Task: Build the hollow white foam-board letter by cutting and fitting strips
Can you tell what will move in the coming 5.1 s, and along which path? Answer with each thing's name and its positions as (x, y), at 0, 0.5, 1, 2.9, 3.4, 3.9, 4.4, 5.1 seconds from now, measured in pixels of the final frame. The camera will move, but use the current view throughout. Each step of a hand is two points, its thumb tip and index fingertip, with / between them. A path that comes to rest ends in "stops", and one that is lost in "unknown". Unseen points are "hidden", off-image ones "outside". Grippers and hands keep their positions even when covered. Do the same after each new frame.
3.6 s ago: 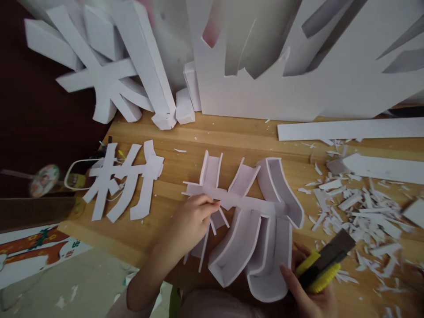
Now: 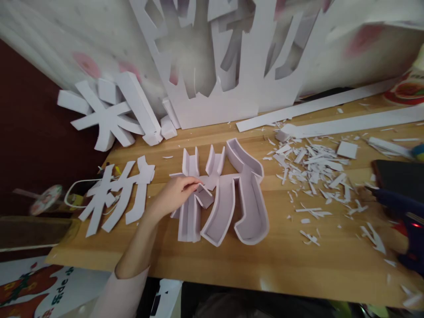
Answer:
yellow utility knife: hidden (321, 212) (299, 208) hidden hidden (285, 194) (280, 191) (281, 189)
small white foam-board strip: (204, 188) (204, 185) (203, 185) (199, 180) (201, 181) (199, 180) (199, 182) (198, 184)
left hand: (199, 184)/(203, 186) (198, 183)/(203, 183) (190, 192)/(199, 190) (193, 180)/(205, 182) (199, 183)/(206, 185) (198, 179)/(205, 182) (196, 185)/(205, 183) (197, 187)/(201, 188)

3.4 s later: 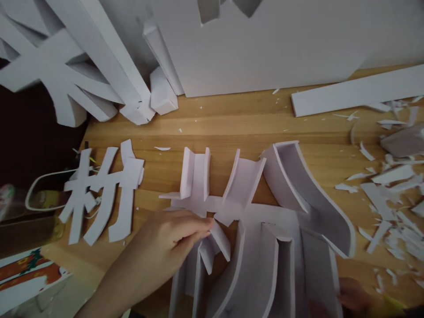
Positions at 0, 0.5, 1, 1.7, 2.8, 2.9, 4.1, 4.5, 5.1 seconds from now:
yellow utility knife: hidden outside outside (396, 310) (391, 312) (390, 313) (385, 316) outside (383, 316)
small white foam-board strip: (211, 223) (207, 223) (207, 223) (205, 227) (205, 232) (205, 233) (197, 237) (212, 240) (212, 236)
left hand: (207, 228)/(219, 234) (206, 226)/(217, 230) (201, 232)/(217, 224) (203, 234)/(209, 231) (203, 233)/(207, 238) (203, 234)/(206, 240) (193, 249)/(196, 229) (204, 244)/(200, 243) (205, 236)/(203, 233)

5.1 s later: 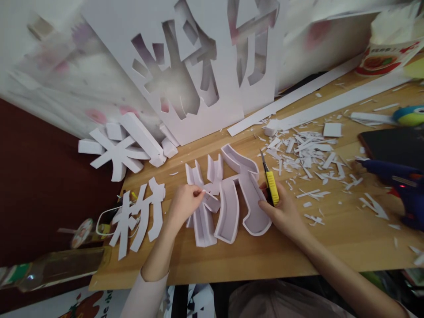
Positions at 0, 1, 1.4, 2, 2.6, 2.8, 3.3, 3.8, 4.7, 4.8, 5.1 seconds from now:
yellow utility knife: (271, 184) (271, 185) (271, 184) (271, 184) (271, 184) (273, 185) (304, 193) (289, 215) (249, 253) (242, 259) (240, 265)
small white foam-board strip: (209, 194) (210, 196) (210, 197) (211, 196) (210, 196) (209, 195) (222, 202) (260, 235) (236, 233) (233, 236) (225, 242)
left hand: (204, 192)/(205, 198) (205, 193)/(202, 204) (206, 194)/(199, 206) (202, 194)/(201, 206) (203, 195)/(202, 207) (201, 193)/(201, 205) (213, 213)/(221, 205) (259, 256)/(248, 222) (220, 247)/(234, 254) (219, 252)/(232, 245) (213, 262)/(229, 251)
right hand: (260, 201)/(261, 189) (266, 204)/(263, 190) (263, 202)/(263, 190) (262, 201)/(263, 190) (261, 201)/(263, 191) (260, 200)/(263, 190) (280, 195)/(280, 198) (267, 228)/(263, 218) (250, 266)/(242, 248) (246, 272)/(238, 249) (243, 279)/(235, 252)

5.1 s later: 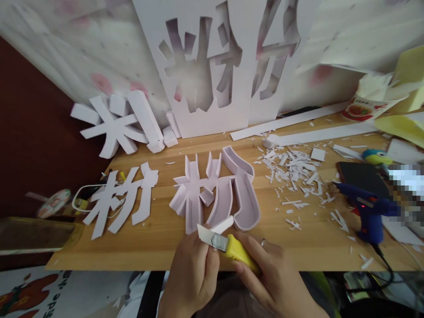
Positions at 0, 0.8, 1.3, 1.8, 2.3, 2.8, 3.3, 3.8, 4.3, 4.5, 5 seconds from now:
yellow utility knife: (232, 248) (257, 229) (253, 223) (249, 253) (248, 261) (250, 266) (251, 262) (252, 256) (260, 249) (277, 246) (326, 243)
small white foam-board strip: (222, 226) (231, 234) (238, 237) (229, 234) (221, 231) (221, 236) (221, 235) (223, 234) (231, 241) (248, 238) (273, 219)
left hand: (209, 242)/(223, 235) (217, 240)/(226, 248) (231, 237)/(236, 258) unknown
right hand: (234, 259)/(228, 238) (243, 238)/(241, 220) (242, 223)/(241, 231) (250, 266)/(250, 259) (249, 277)/(253, 272) (252, 283)/(255, 276) (251, 278)/(255, 272) (251, 267)/(251, 265) (261, 261)/(264, 259) (277, 258)/(280, 257) (320, 243)/(325, 259)

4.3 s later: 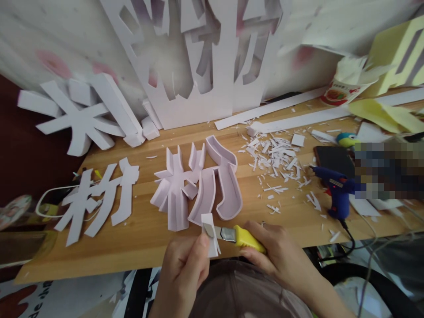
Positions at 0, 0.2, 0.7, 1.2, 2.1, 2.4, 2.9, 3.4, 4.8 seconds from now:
yellow utility knife: (240, 238) (257, 233) (301, 225) (296, 216) (298, 261) (300, 268) (297, 272) (289, 269) (288, 276)
small white foam-board strip: (210, 234) (223, 230) (237, 208) (257, 234) (236, 224) (240, 228) (241, 230) (233, 223) (240, 236)
left hand: (202, 230)/(191, 281) (222, 226)/(204, 270) (256, 204)/(230, 236) (281, 228)/(255, 263) (253, 220)/(230, 245) (255, 225)/(236, 251) (253, 223)/(235, 257) (243, 223)/(240, 261) (246, 232)/(235, 268)
right hand: (239, 250)/(245, 245) (254, 246)/(260, 242) (295, 226)/(300, 239) (285, 216)/(265, 217) (303, 272)/(280, 256) (307, 285)/(291, 259) (305, 290)/(287, 260) (292, 283)/(281, 261) (292, 290)/(276, 270)

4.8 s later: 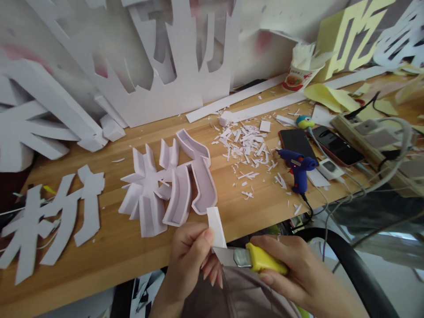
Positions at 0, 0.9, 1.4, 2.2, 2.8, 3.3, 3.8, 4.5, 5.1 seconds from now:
yellow utility knife: (255, 258) (281, 204) (257, 212) (257, 200) (252, 209) (238, 207) (239, 223) (228, 248) (229, 245)
small white foam-board strip: (216, 228) (227, 220) (227, 220) (227, 220) (229, 225) (223, 232) (202, 223) (197, 224) (193, 222)
left hand: (212, 227)/(205, 265) (205, 285)/(175, 310) (243, 245)/(237, 259) (227, 231)/(219, 227) (222, 223)/(222, 231) (218, 231)/(219, 258) (201, 225)/(197, 255) (191, 233)/(195, 259) (194, 237)/(199, 254)
right hand: (256, 273)/(246, 255) (270, 209)/(266, 215) (238, 210)/(235, 219) (242, 209)/(245, 211) (234, 212)/(238, 214) (221, 214)/(225, 217) (229, 229)/(224, 223) (225, 257)/(225, 246) (225, 251)/(226, 242)

